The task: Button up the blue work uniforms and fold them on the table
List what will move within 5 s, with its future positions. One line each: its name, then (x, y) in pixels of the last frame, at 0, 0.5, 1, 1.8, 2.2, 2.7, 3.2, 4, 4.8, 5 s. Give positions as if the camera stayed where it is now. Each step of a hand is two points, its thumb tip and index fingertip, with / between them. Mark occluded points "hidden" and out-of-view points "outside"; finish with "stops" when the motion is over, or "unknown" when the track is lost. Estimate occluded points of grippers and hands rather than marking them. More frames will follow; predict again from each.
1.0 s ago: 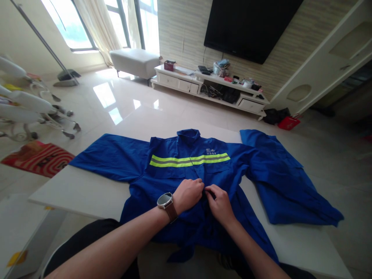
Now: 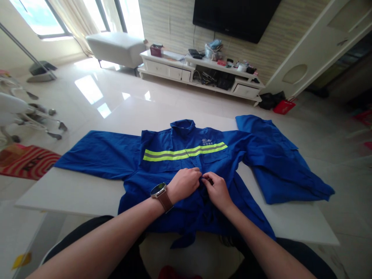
blue work jacket with reflective stripes: (188, 171) (189, 172) (190, 175) (190, 172) (191, 176) (192, 180) (194, 179) (191, 175) (193, 178) (193, 179)
left hand: (198, 180)/(198, 183) (197, 182)/(197, 184) (201, 188)/(205, 188) (196, 177)/(194, 181) (196, 175)/(193, 175) (194, 172)/(192, 169) (192, 172)/(194, 171) (193, 174)/(195, 172) (198, 175)/(200, 174) (198, 175)/(199, 174)
right hand: (204, 179)/(201, 180) (204, 180)/(197, 179) (205, 180)/(199, 182) (215, 182)/(209, 184) (215, 184)/(209, 186) (218, 194)/(214, 198) (216, 195)/(212, 200) (198, 184)/(200, 175) (203, 175)/(200, 176) (205, 174)/(200, 176)

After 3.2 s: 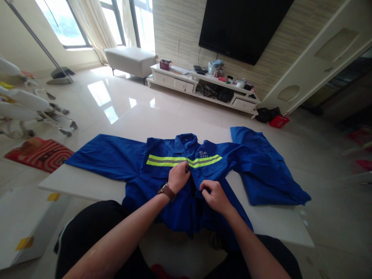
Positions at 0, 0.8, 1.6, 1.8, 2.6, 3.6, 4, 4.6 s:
blue work jacket with reflective stripes: (187, 176) (185, 173) (186, 175) (187, 176) (187, 176) (185, 179) (182, 174) (183, 157)
left hand: (187, 171)/(188, 170) (187, 172)/(189, 171) (191, 174)/(193, 173) (191, 173)/(192, 172) (193, 178)/(198, 176) (186, 185)/(185, 170) (180, 170)/(181, 159) unknown
right hand: (204, 190)/(200, 193) (190, 179)/(193, 172) (195, 174)/(193, 174) (197, 172)/(193, 174) (199, 171)/(196, 173) (199, 188)/(201, 178) (191, 190)/(194, 170) (188, 161)/(194, 148)

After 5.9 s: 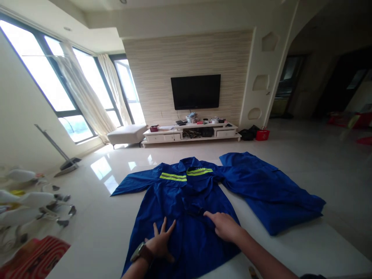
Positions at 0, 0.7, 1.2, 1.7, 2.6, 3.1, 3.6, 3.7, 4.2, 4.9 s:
right hand: (217, 229)/(204, 215) (217, 216)/(215, 206) (216, 222)/(210, 207) (215, 218)/(211, 214) (210, 210)/(209, 208) (211, 212)/(209, 210) (212, 201)/(211, 203) (212, 201)/(212, 205) (212, 202)/(213, 205) (202, 227)/(202, 228)

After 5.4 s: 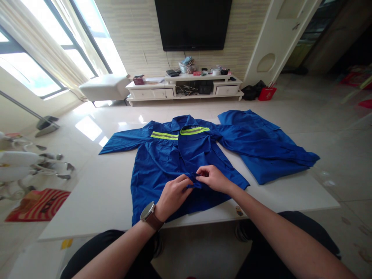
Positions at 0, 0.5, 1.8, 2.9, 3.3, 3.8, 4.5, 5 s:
left hand: (192, 187)/(195, 186) (191, 187)/(194, 189) (192, 186)/(189, 192) (191, 186)/(189, 191) (192, 186)/(190, 190) (191, 187)/(190, 190) (189, 189)/(198, 182) (190, 187)/(194, 183)
right hand: (196, 178)/(197, 179) (196, 180)/(197, 181) (197, 183)/(195, 184) (196, 180)/(197, 180) (197, 182)/(196, 182) (194, 181)/(195, 184) stops

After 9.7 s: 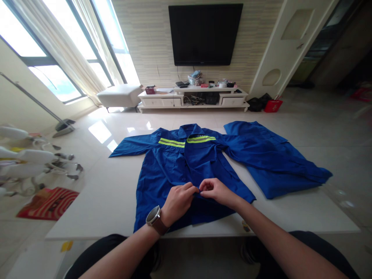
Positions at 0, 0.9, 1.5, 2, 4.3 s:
blue work jacket with reflective stripes: (188, 170) (188, 170) (184, 171) (178, 172) (190, 167)
left hand: (190, 192)/(198, 193) (193, 195)/(201, 197) (193, 197)/(203, 197) (196, 198)/(204, 196) (196, 201)/(201, 203)

